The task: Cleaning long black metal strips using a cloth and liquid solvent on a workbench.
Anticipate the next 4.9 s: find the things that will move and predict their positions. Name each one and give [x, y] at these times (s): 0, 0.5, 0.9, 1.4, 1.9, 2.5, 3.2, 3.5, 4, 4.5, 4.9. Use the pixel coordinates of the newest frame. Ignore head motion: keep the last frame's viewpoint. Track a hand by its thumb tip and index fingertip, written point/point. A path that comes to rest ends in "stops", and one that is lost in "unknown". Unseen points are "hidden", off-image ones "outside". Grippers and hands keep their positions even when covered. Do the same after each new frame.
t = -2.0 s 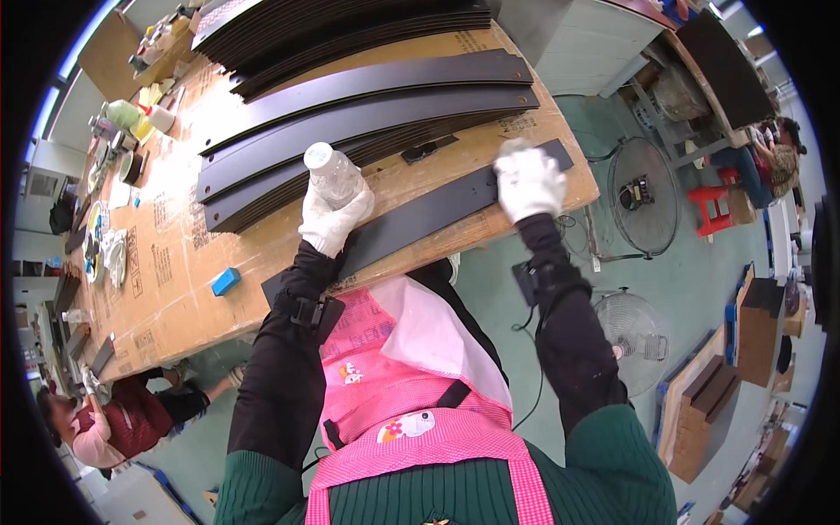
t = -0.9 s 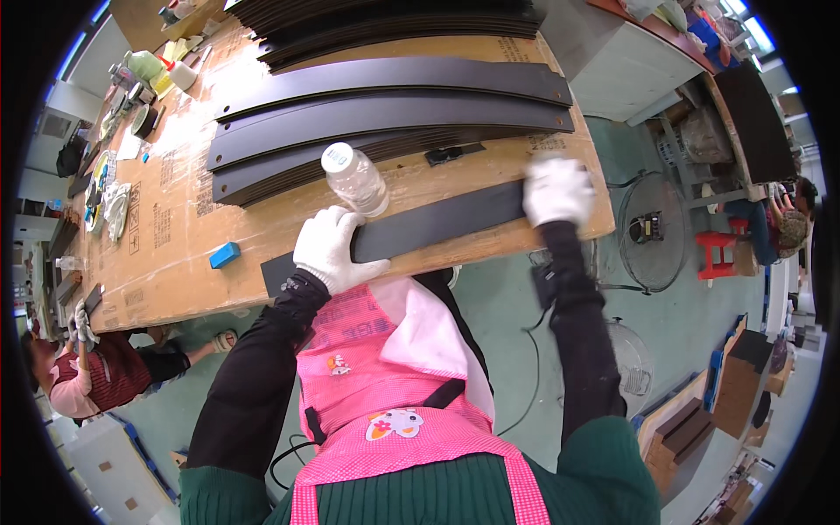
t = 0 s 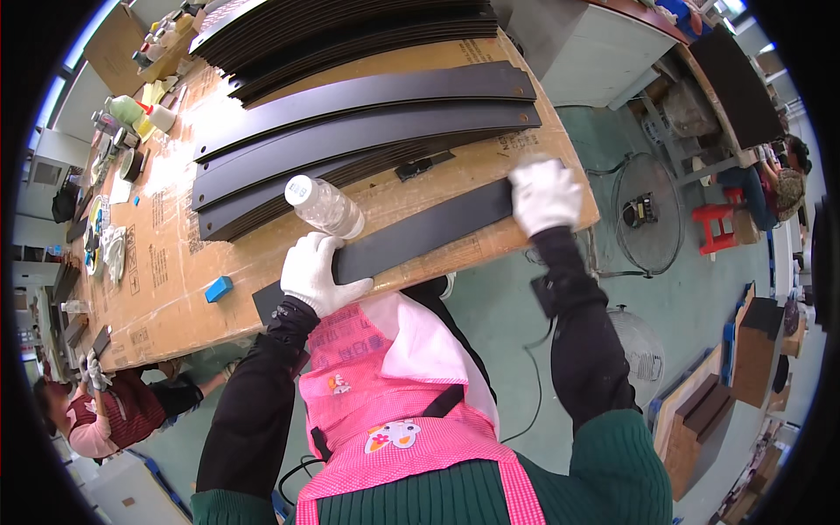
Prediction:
white cleaning cloth: [529, 163] [559, 159] [563, 166] [563, 171] [480, 194] [523, 155] [504, 161] [564, 150] [551, 148] [538, 152] [572, 186]
long black metal strip: [420, 232] [428, 232] [421, 232] [429, 231] [413, 233] [427, 225] [416, 228] [437, 227] [429, 226] [421, 225] [438, 219]
right hand: [521, 183]/[530, 179] [557, 157]/[567, 160] [554, 172]/[560, 175] [547, 181]/[553, 181] [473, 222]/[474, 213] [520, 176]/[521, 180] [497, 182]/[502, 186] [563, 157]/[565, 164] [543, 161]/[546, 163] [521, 165]/[528, 168] [578, 187]/[579, 187]

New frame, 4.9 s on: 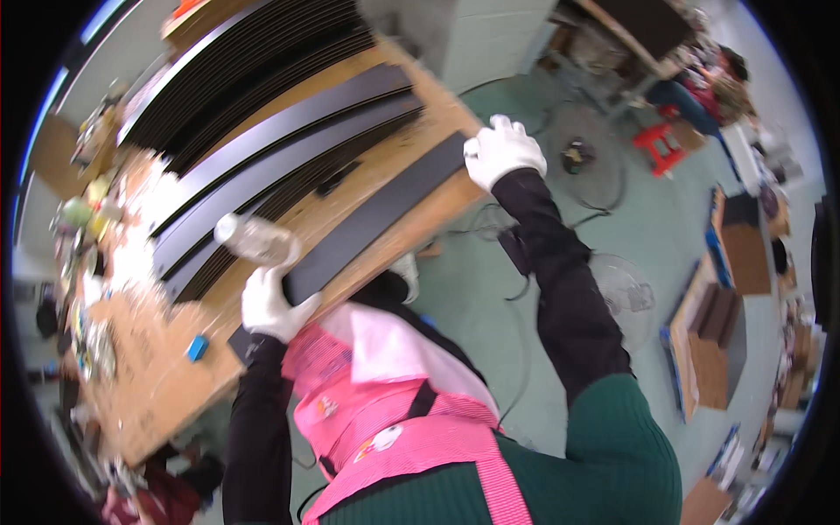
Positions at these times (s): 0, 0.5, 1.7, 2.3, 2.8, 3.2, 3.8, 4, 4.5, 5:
white cleaning cloth: [474, 147] [412, 160] [340, 254] [359, 245] [337, 195] [354, 225] [364, 221] [344, 224] [362, 234] [253, 315]
long black metal strip: [364, 223] [351, 241] [369, 216] [367, 216] [321, 250] [302, 249] [299, 252] [285, 261] [335, 263] [317, 271]
left hand: [313, 297]/[287, 269] [312, 303]/[284, 274] [304, 296]/[280, 271] [303, 297]/[279, 271] [305, 291]/[277, 266] [258, 313]/[227, 292] [245, 326]/[220, 307] [241, 347]/[211, 325] [267, 348]/[241, 326] [266, 352]/[239, 329]
right hand: [478, 146]/[482, 146] [412, 154]/[427, 160] [291, 266]/[297, 260] [320, 244]/[325, 239] [329, 205]/[337, 202] [312, 237]/[318, 231] [313, 235]/[321, 228] [292, 238]/[301, 235] [368, 241]/[371, 238] [258, 329]/[257, 319]

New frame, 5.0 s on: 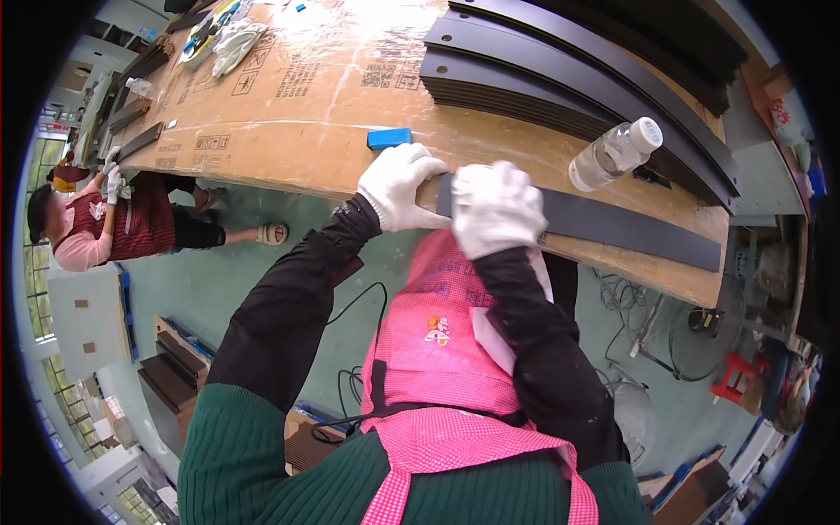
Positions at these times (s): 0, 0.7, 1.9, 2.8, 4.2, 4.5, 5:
white cleaning cloth: [475, 177] [700, 259] [710, 239] [698, 234] [454, 161] [570, 221] [700, 263]
long black metal strip: [577, 217] [600, 220] [593, 223] [595, 226] [562, 208] [539, 202] [599, 210]
left hand: [438, 215]/[438, 169] [481, 239]/[500, 172] [499, 233]/[507, 182] [509, 235]/[511, 185] [327, 131]/[329, 123] [359, 114]/[362, 96] [507, 219]/[508, 170]
right hand: [465, 192]/[475, 184] [715, 239]/[717, 250] [703, 236]/[708, 240] [699, 230]/[705, 240] [447, 183]/[455, 177] [574, 249]/[576, 226] [693, 263]/[707, 270]

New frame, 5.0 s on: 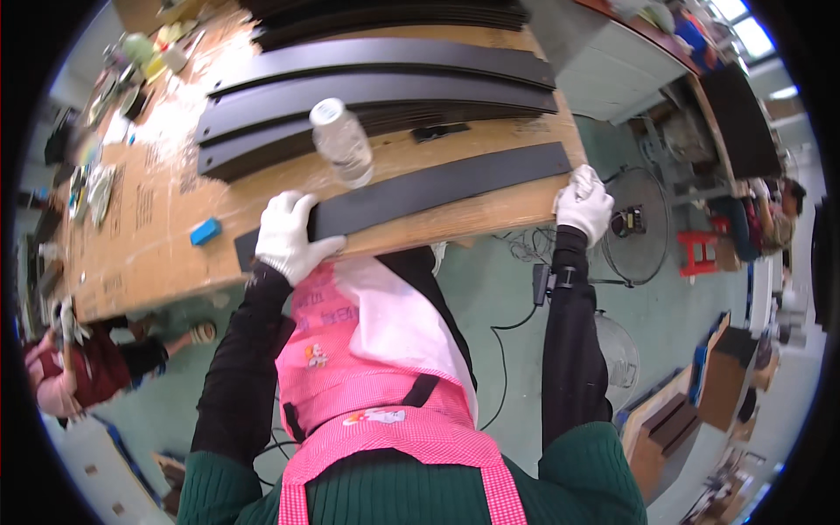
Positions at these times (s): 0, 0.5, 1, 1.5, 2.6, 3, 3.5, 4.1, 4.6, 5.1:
white cleaning cloth: [580, 181] [544, 176] [544, 178] [544, 177] [557, 241] [479, 182] [583, 158] [588, 173] [575, 174] [573, 189]
long black metal strip: [413, 192] [424, 17] outside outside hidden hidden hidden hidden hidden hidden
long black metal strip: [378, 52] [378, 52] [378, 52] [378, 52] [439, 216] [431, 220] [445, 219] stops
left hand: [334, 242]/[313, 201] [233, 131]/[191, 43] [330, 11]/outside [338, 25]/[335, 13] [389, 260]/[365, 207] [391, 253]/[383, 203] stops
right hand: [571, 185]/[592, 184] [534, 191]/[546, 183] [528, 195]/[545, 181] [530, 194]/[545, 180] [562, 243]/[571, 247] [478, 209]/[488, 197] [576, 156]/[581, 163] [582, 187]/[580, 184] [575, 172]/[578, 181] [580, 170]/[580, 176]

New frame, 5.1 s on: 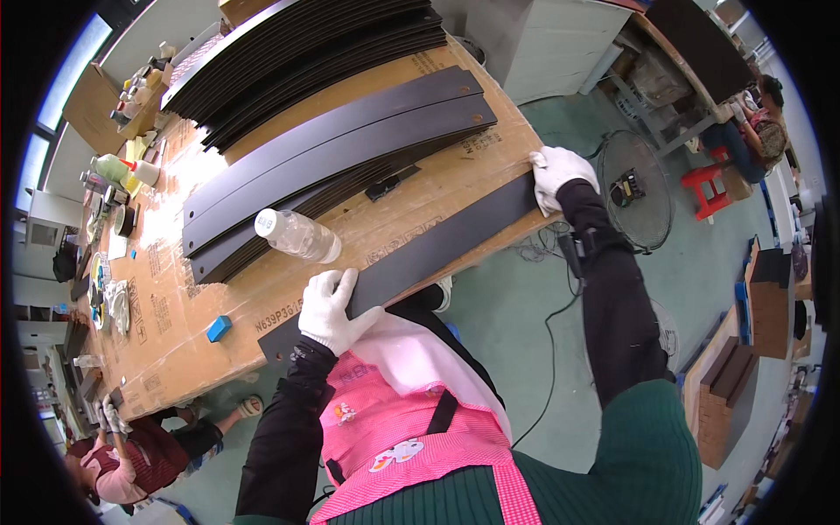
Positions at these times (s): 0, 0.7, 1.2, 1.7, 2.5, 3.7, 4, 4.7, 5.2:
white cleaning cloth: [543, 186] [547, 193] [449, 201] [369, 248] [444, 275] [275, 301] [444, 214] [570, 210] [372, 258]
long black metal strip: [417, 259] [415, 260] [407, 262] [418, 251] [394, 268] [395, 267] [396, 267] [407, 270] [414, 243]
left hand: [375, 312]/[355, 271] [375, 311]/[354, 270] [376, 307]/[356, 266] [362, 316]/[342, 272] [294, 353]/[268, 320] [288, 342]/[269, 316] [285, 358]/[261, 325] [349, 326]/[329, 290] [360, 310]/[325, 274]
right hand: [544, 165]/[548, 170] [541, 166]/[550, 171] [470, 211]/[463, 202] [377, 271]/[373, 257] [415, 259]/[418, 245] [281, 341]/[283, 333] [442, 235]/[442, 222] [559, 178]/[570, 182] [398, 248]/[400, 244]

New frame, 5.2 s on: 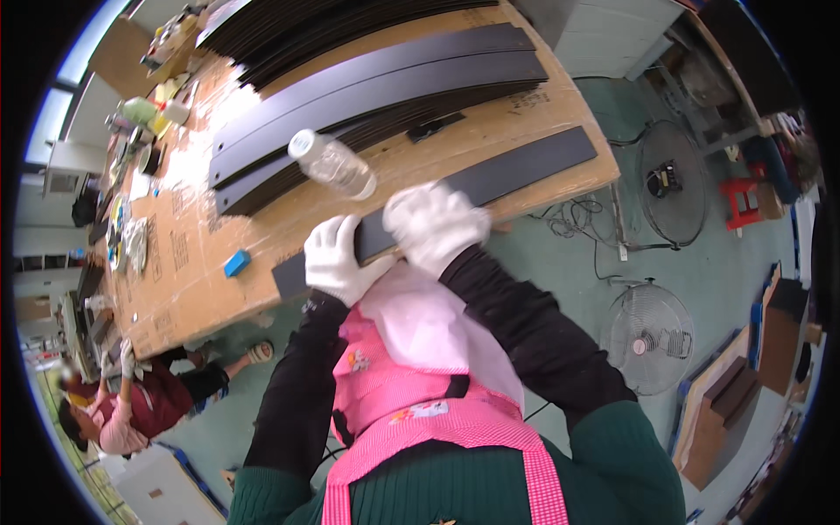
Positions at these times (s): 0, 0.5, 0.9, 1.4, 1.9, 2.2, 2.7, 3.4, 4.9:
white cleaning cloth: [409, 201] [463, 180] [514, 146] [551, 145] [579, 191] [581, 191] [544, 208] [371, 216] [403, 262]
long black metal strip: [453, 194] [439, 209] [440, 206] [443, 205] [445, 205] [446, 203] [425, 211] [420, 211] [370, 237]
left hand: [389, 255]/[357, 213] [384, 253]/[353, 219] [385, 255]/[353, 220] [384, 255]/[352, 220] [389, 251]/[356, 217] [394, 251]/[359, 215] [397, 246]/[363, 213] [309, 292]/[281, 255] [309, 295]/[285, 258]
right hand: [438, 194]/[440, 190] [487, 172]/[489, 171] [521, 161]/[529, 153] [557, 149]/[561, 143] [584, 152]/[590, 149] [588, 144]/[590, 144] [538, 175]/[540, 162] [374, 226]/[379, 220] [379, 242]/[377, 237]

